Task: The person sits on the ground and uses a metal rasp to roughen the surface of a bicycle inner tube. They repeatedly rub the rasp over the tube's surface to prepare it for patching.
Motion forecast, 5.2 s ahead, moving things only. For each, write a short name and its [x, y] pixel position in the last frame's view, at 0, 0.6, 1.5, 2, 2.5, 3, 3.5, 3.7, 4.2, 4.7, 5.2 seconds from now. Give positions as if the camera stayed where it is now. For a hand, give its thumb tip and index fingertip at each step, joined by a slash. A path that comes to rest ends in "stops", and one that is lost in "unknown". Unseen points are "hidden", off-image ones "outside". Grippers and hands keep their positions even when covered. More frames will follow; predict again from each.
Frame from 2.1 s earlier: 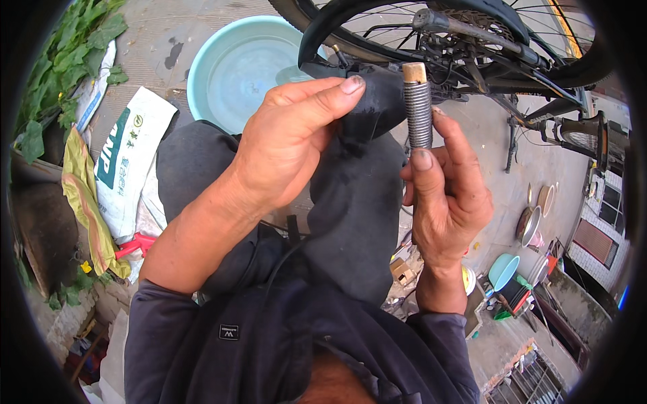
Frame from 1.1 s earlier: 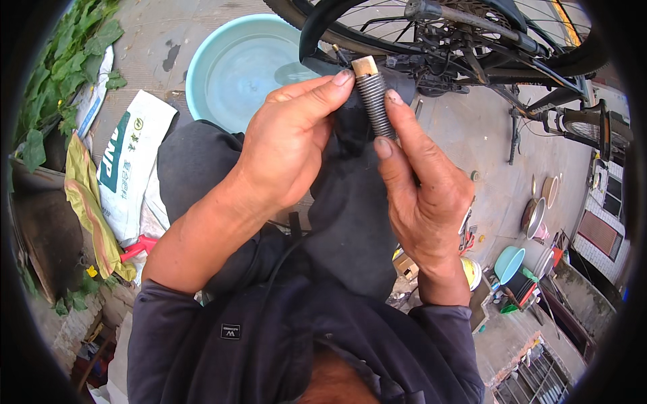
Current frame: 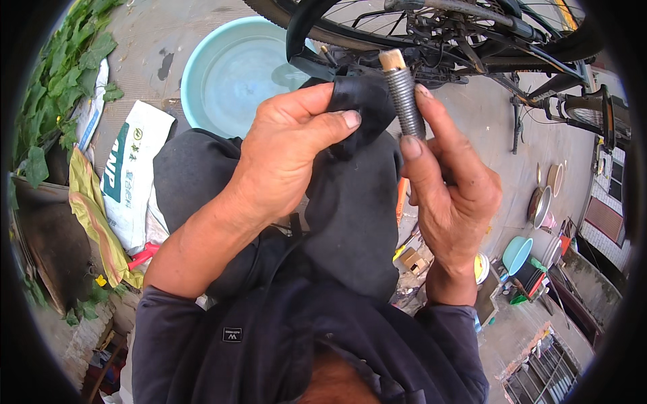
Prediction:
metal rasp with wooden handle: [407, 111] [395, 118] [387, 67] [402, 12] [395, 37] [341, 40] [336, 51] [339, 34] [383, 34] [329, 43] [325, 45]
black bicycle inner tube: [364, 99] [356, 97] [345, 93] [337, 28] [315, 30] [304, 40] [286, 32] [294, 34] [299, 23] [292, 31] [292, 37]
left hand: [355, 117]/[377, 99] [353, 115]/[374, 91] [361, 125]/[369, 102] [366, 68]/[374, 44] [332, 62]/[356, 9] [334, 67]/[360, 20] [317, 57]/[339, 6] [325, 62]/[344, 14] [324, 54]/outside [327, 63]/[352, 9] [334, 61]/[355, 13]
right hand: [401, 144]/[417, 92] [398, 149]/[407, 101] [387, 89]/[390, 60] [400, 32]/[395, 2] [401, 62]/[406, 13] [360, 85]/[357, 30] [358, 87]/[353, 33] [353, 75]/[351, 17] [383, 65]/[399, 6] [349, 73]/[348, 17] [348, 77]/[342, 24]

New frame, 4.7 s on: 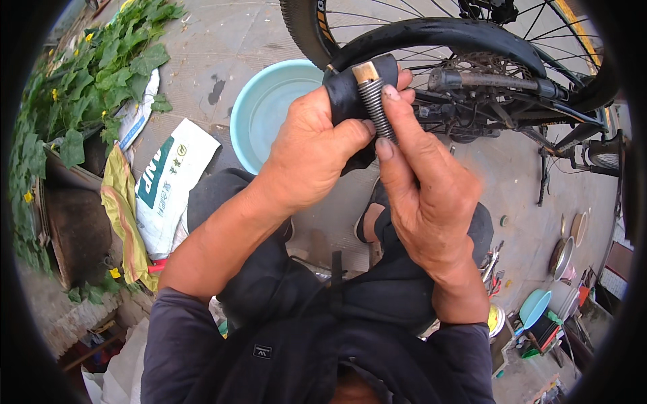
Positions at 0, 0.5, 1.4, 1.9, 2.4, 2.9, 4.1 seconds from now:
metal rasp with wooden handle: [377, 112] [373, 113] [398, 106] [419, 99] [408, 98] [426, 106] [381, 114]
black bicycle inner tube: [346, 95] [345, 101] [358, 96] [366, 102] [366, 107] [354, 93] [352, 100]
left hand: [373, 128]/[397, 77] [380, 128]/[400, 82] [377, 127]/[397, 88] [379, 131]/[400, 87] [376, 141]/[403, 92] [376, 123]/[391, 79] [371, 131]/[399, 83]
right hand: [392, 140]/[395, 91] [390, 142]/[389, 97] [393, 128]/[408, 74] [408, 121]/[425, 70] [402, 123]/[408, 70] [415, 133]/[440, 77] [383, 138]/[389, 89]

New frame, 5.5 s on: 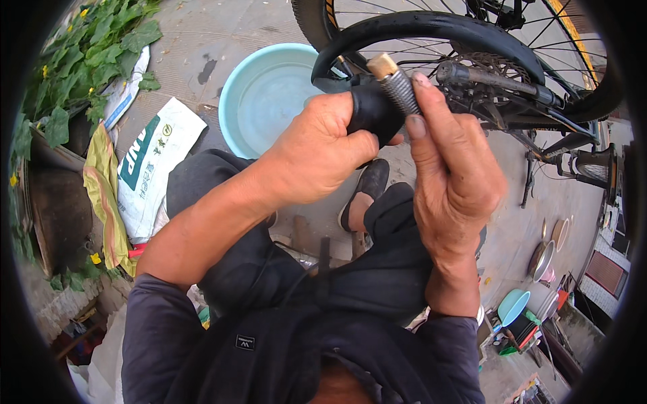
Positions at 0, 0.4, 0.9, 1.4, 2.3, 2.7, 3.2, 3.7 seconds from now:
metal rasp with wooden handle: [403, 97] [422, 94] [411, 111] [382, 87] [385, 82] [399, 83] [415, 106] [431, 78]
black bicycle inner tube: [371, 106] [372, 91] [368, 82] [358, 94] [353, 95] [360, 98] [362, 97] [366, 92]
left hand: [372, 141]/[404, 120] [374, 132]/[400, 88] [370, 121]/[402, 70] [379, 124]/[408, 73] [356, 122]/[387, 111] [360, 128]/[395, 108] [359, 125]/[392, 111] [363, 121]/[404, 78]
right hand: [404, 128]/[413, 82] [424, 115]/[434, 70] [409, 132]/[416, 86] [391, 114]/[397, 65] [403, 112]/[399, 59] [415, 117]/[406, 65] [428, 129]/[425, 84] [441, 109]/[449, 57]

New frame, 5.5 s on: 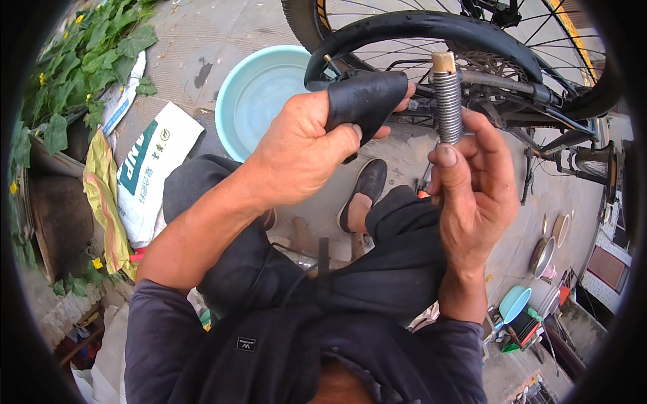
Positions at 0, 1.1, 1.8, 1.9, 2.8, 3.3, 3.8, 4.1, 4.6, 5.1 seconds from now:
metal rasp with wooden handle: [449, 114] [375, 103] [469, 146] [447, 149] [480, 178] [471, 237] [467, 216] [457, 216] [439, 236] [447, 215]
black bicycle inner tube: [364, 100] [349, 111] [388, 98] [397, 108] [462, 141] [440, 206] [413, 212] [413, 206] [414, 205] [420, 207]
left hand: [367, 128]/[400, 94] [357, 137]/[390, 125] [375, 99]/[411, 79] [345, 87]/[416, 74] [509, 265]/[494, 113] [426, 196]/[441, 165] [393, 209]/[358, 199] [395, 196]/[384, 184] [400, 203]/[416, 192] [402, 214]/[425, 206]
right hand: [428, 154]/[457, 107] [400, 147]/[404, 95] [433, 161]/[445, 137] [412, 165]/[424, 141] [452, 183]/[479, 157] [460, 232]/[470, 216] [450, 217]/[465, 202] [436, 218]/[449, 202] [455, 204]/[431, 217] [450, 193]/[449, 191]

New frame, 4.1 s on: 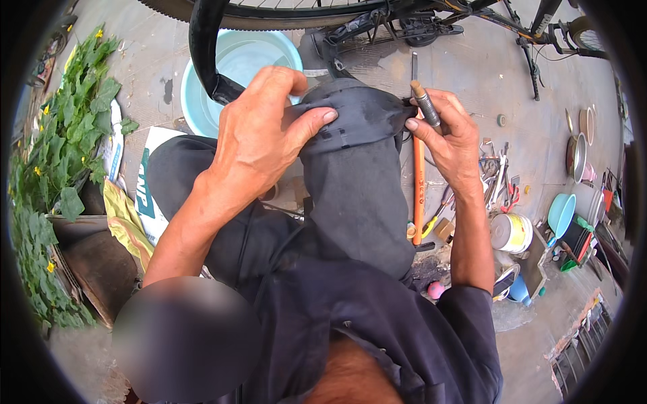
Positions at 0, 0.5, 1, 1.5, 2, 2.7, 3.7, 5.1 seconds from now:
metal rasp with wooden handle: [430, 112] [424, 144] [420, 116] [417, 118] [425, 132] [378, 132] [410, 126] [388, 128]
black bicycle inner tube: [358, 116] [362, 115] [366, 114] [357, 114] [357, 117] hidden [355, 124] [347, 128]
left hand: [321, 112]/[299, 103] [329, 116]/[328, 95] [331, 125]/[345, 105] [339, 140]/[336, 99] [348, 150]/[337, 92] unknown
right hand: [404, 123]/[413, 99] [422, 100]/[409, 126] [409, 89]/[411, 88] [398, 110]/[397, 104] [421, 149]/[432, 112] [401, 163]/[383, 123] [413, 151]/[407, 110] [410, 149]/[407, 121]

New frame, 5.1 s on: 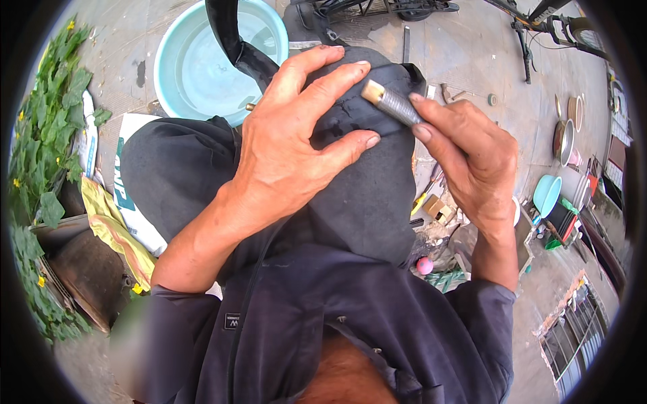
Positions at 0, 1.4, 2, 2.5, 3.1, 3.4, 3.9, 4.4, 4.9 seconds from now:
metal rasp with wooden handle: [401, 110] [406, 106] [406, 112] [432, 103] [429, 106] [431, 106] [441, 86] [406, 106] [425, 107]
black bicycle inner tube: [354, 107] [352, 104] [353, 101] [363, 99] [366, 99] [365, 99] [364, 98] [350, 99] [356, 98]
left hand: [363, 142]/[360, 68] [359, 142]/[356, 66] [360, 142]/[358, 66] [349, 141]/[336, 61] stops
right hand: [423, 135]/[425, 104] [426, 115]/[425, 90] [426, 127]/[422, 101] [439, 120]/[446, 97] [435, 115]/[440, 92] [438, 112]/[441, 93] [447, 102]/[449, 84] [427, 122]/[434, 100] [434, 118]/[439, 99]

